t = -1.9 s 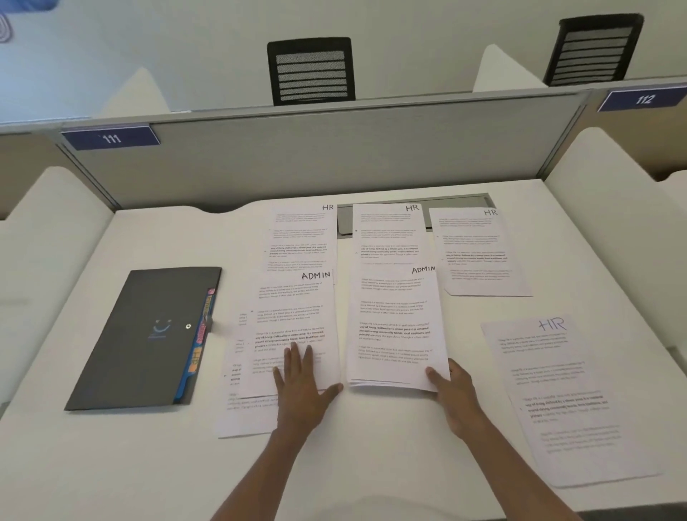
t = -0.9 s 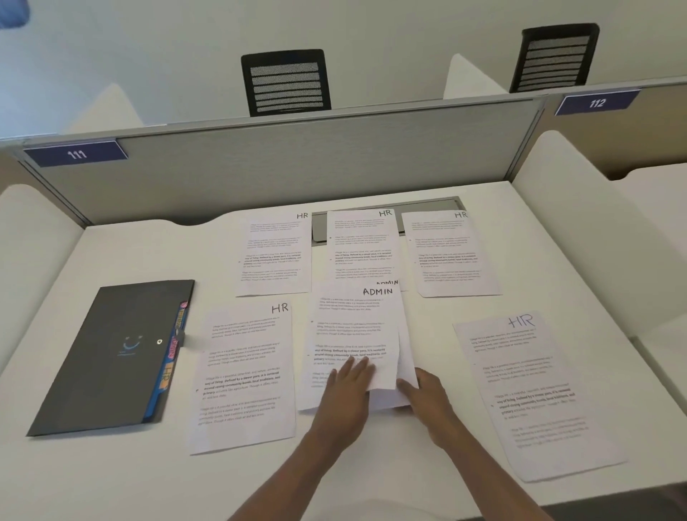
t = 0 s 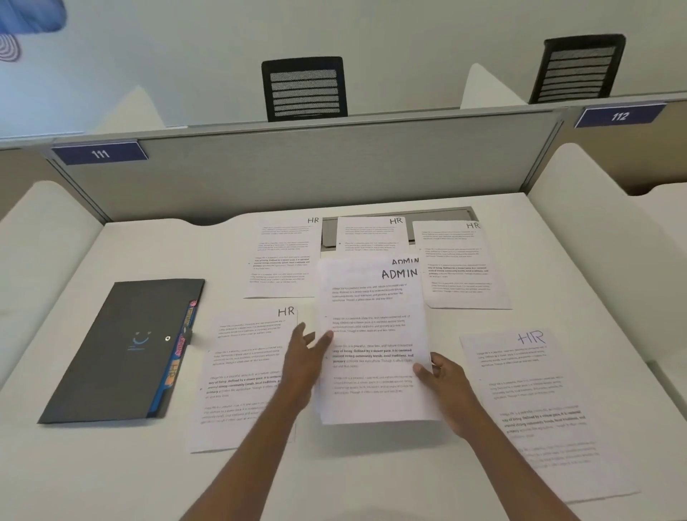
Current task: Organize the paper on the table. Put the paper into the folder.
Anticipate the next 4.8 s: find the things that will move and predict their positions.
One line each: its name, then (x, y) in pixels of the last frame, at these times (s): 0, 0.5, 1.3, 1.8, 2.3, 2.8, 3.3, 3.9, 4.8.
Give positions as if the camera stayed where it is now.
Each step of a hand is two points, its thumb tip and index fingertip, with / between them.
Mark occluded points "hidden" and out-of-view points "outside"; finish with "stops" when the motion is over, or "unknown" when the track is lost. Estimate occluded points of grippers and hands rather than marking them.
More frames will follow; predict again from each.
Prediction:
stack of papers marked ADMIN: (376, 333) (372, 316) (367, 321) (367, 325) (355, 322) (277, 340) (246, 352) (225, 356) (222, 356)
paper sheet marked ADMIN: (374, 344) (369, 324) hidden hidden hidden hidden hidden hidden hidden
dark gray smiley folder: (129, 348) (129, 348) (129, 348) (129, 348) (129, 348) (129, 348) (129, 348) (129, 348) (113, 348)
left hand: (330, 334)/(307, 325) (326, 304)/(336, 299) (345, 313)/(341, 292) (346, 330)/(342, 312) (332, 336)/(331, 327) (254, 358)/(256, 345) (160, 361)/(135, 348) (159, 377)/(142, 333) (152, 374)/(120, 341)
right hand: (415, 366)/(409, 358) (403, 308)/(400, 300) (387, 311)/(392, 293) (385, 324)/(391, 308) (371, 333)/(376, 321) (315, 348)/(309, 347) (282, 363)/(274, 364) (260, 367)/(252, 367) (257, 365)/(250, 365)

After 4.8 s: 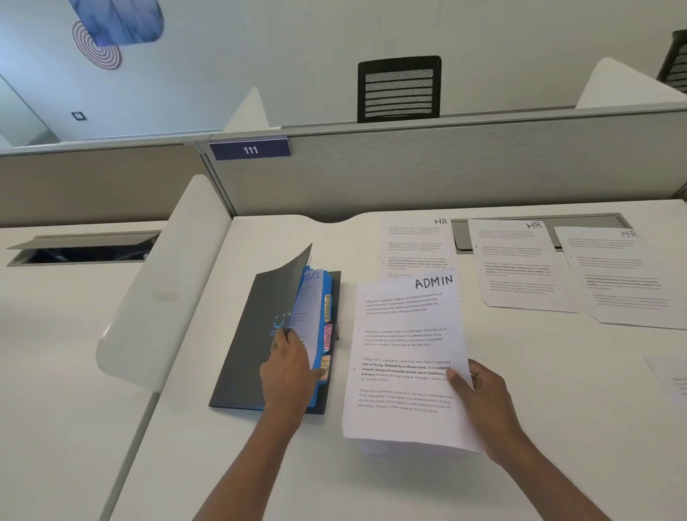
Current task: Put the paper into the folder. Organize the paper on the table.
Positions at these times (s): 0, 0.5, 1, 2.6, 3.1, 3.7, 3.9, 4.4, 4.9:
stack of papers marked ADMIN: (408, 357) (407, 356) (389, 333) (313, 304) (319, 308) hidden hidden hidden hidden
dark gray smiley folder: (277, 338) (274, 341) (272, 339) (307, 315) (306, 321) (293, 338) (290, 337) (277, 335) (277, 335)
left hand: (322, 368)/(292, 332) (310, 368)/(289, 334) (286, 358)/(292, 315) (297, 324)/(299, 294) (302, 327)/(305, 299) (325, 354)/(323, 323) (330, 361)/(334, 333) (410, 372)/(403, 343) (593, 428)/(590, 392)
right hand: (451, 371)/(443, 369) (450, 370)/(442, 367) (431, 343)/(423, 341) (324, 324)/(320, 339) (326, 332)/(324, 339) (370, 358)/(366, 365) (401, 368)/(396, 373) (491, 382)/(485, 384) (637, 414)/(631, 409)

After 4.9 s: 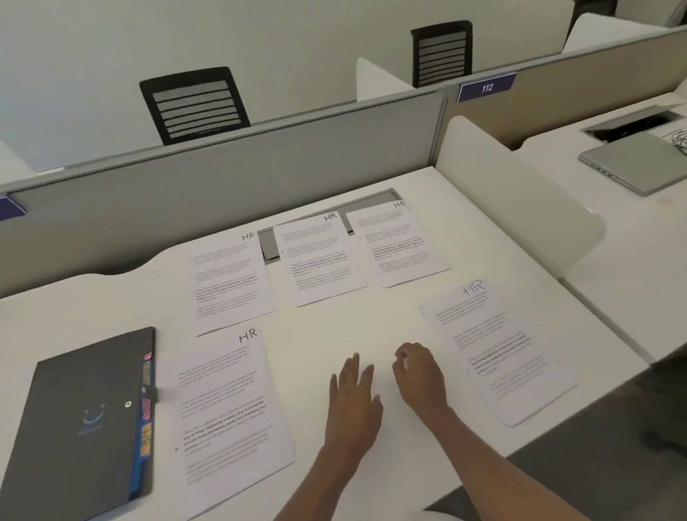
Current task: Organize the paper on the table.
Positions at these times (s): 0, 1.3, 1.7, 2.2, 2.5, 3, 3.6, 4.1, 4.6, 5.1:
paper sheet marked HR in blue: (495, 348) (490, 344) (460, 325) (379, 322) (360, 294) (336, 302) (338, 304) (339, 312) (298, 316) hidden
paper sheet marked HR in black: (396, 242) (396, 242) (396, 242) (396, 242) (396, 242) (393, 244) (390, 242) (388, 245) (344, 313) (334, 319)
left hand: (377, 387)/(372, 356) (455, 375)/(447, 347) (400, 350)/(383, 332) (333, 346)/(339, 346) (323, 331)/(326, 330) (308, 332)/(311, 331) (308, 332)/(313, 331) (309, 340)/(315, 338) (307, 345)/(316, 346) (309, 351)/(311, 350)
right hand: (405, 359)/(403, 356) (532, 321)/(529, 320) (492, 298)/(490, 298) (416, 309)/(412, 308) (394, 285)/(390, 284) (407, 260)/(435, 253) (420, 257)/(428, 255) (410, 280)/(417, 276) (385, 333)/(388, 330) (369, 340)/(375, 330)

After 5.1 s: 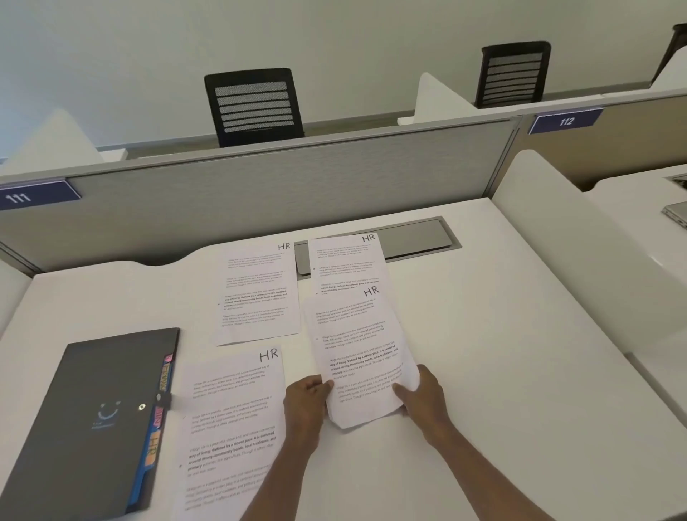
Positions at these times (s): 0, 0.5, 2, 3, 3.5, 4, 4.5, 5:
paper sheet marked HR in black: (361, 352) (298, 338) (312, 361) hidden hidden hidden hidden hidden
paper sheet marked HR in black: (347, 265) (356, 280) (380, 267) (321, 353) (346, 387) (353, 399) (354, 403) (373, 401)
paper sheet marked HR in black: (231, 432) (231, 432) (231, 432) (231, 432) (231, 432) (240, 433) (240, 428) (312, 408)
left hand: (330, 386)/(333, 385) (267, 378)/(270, 376) (271, 396)/(277, 395) (274, 405)/(280, 394) (288, 444)/(291, 432) outside/(256, 457) (255, 480)/(247, 450) (336, 443)/(329, 416)
right hand: (397, 387)/(405, 376) (375, 321)/(397, 315) (411, 298)/(420, 301) (367, 384)/(380, 377) (374, 428)/(367, 418) (384, 424)/(377, 415) (386, 428)/(380, 419) (383, 432)/(376, 423)

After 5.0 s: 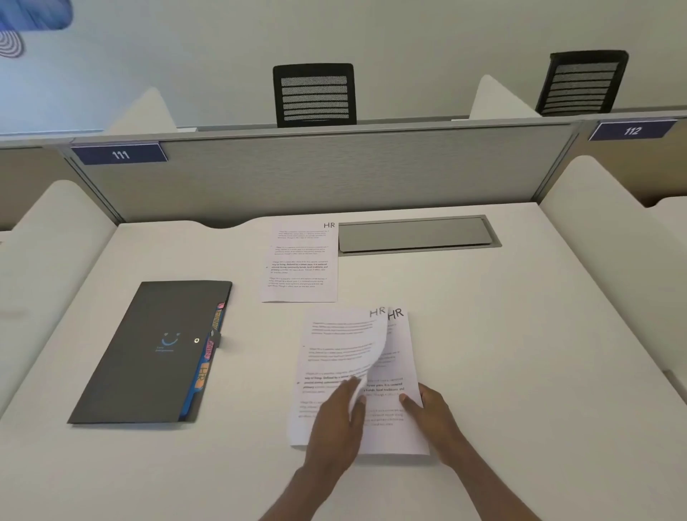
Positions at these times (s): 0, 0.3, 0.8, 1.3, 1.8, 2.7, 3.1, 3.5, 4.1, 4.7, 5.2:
paper sheet marked HR in black: (393, 378) (408, 375) (406, 372) hidden hidden hidden hidden hidden hidden hidden hidden
paper sheet marked HR in black: (337, 373) (347, 375) (351, 376) (367, 380) (393, 329) (388, 323) (387, 323) (387, 323) (404, 343) hidden hidden
paper sheet marked HR in black: (301, 260) (301, 260) (301, 260) (301, 260) (301, 260) (308, 257) (313, 261) (310, 261) (357, 310) (366, 357) (362, 351)
left hand: (360, 393)/(355, 371) (394, 393)/(392, 378) (392, 418)/(367, 381) (408, 420)/(385, 384) (358, 334)/(340, 312) (343, 293)/(307, 288) (347, 286)/(311, 271) (315, 285)/(308, 268) (346, 350)/(359, 312) (395, 422)/(381, 381) (330, 337)/(333, 332)
right hand: (402, 395)/(397, 388) (403, 392)/(397, 381) (406, 391)/(398, 380) (400, 388)/(399, 379) (421, 345)/(419, 338) (422, 335)/(420, 335) (422, 335)/(420, 336) (422, 335)/(419, 333) (412, 347)/(406, 343) (406, 371)/(400, 365) (406, 363)/(394, 351)

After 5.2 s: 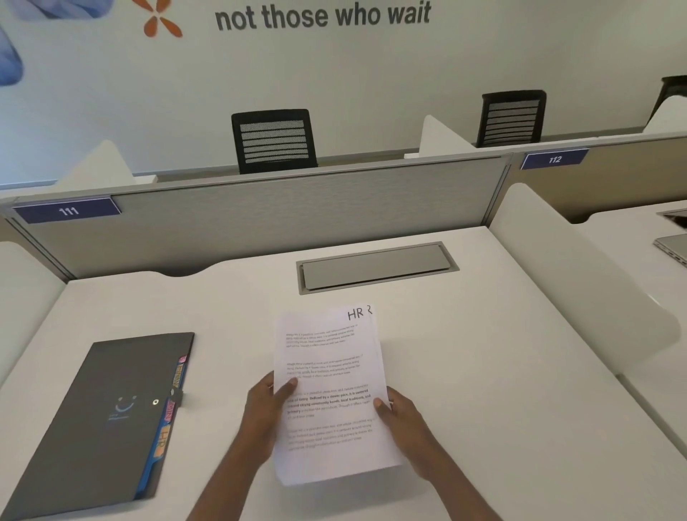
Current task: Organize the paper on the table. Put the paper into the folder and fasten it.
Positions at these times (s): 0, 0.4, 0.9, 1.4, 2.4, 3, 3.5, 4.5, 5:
dark gray smiley folder: (112, 419) (112, 419) (112, 419) (112, 419) (112, 419) (112, 419) (123, 420) (183, 417) (284, 416)
paper sheet marked HR in black: (334, 391) (350, 359) (351, 376) (356, 381) (352, 380) (320, 382) (339, 391) (352, 403) (411, 398)
left hand: (298, 382)/(301, 375) (316, 367)/(319, 353) (320, 362)/(321, 345) (332, 373)/(332, 353) (330, 388)/(331, 370) (257, 409)/(263, 398) (138, 418)/(112, 397) (186, 420)/(150, 404) (293, 417)/(253, 400)
right hand: (376, 400)/(364, 389) (378, 358)/(375, 351) (376, 365)/(375, 352) (377, 369)/(377, 354) (369, 386)/(371, 371) (359, 393)/(353, 391) (374, 405)/(373, 410) (389, 416)/(388, 410) (442, 413)/(440, 408)

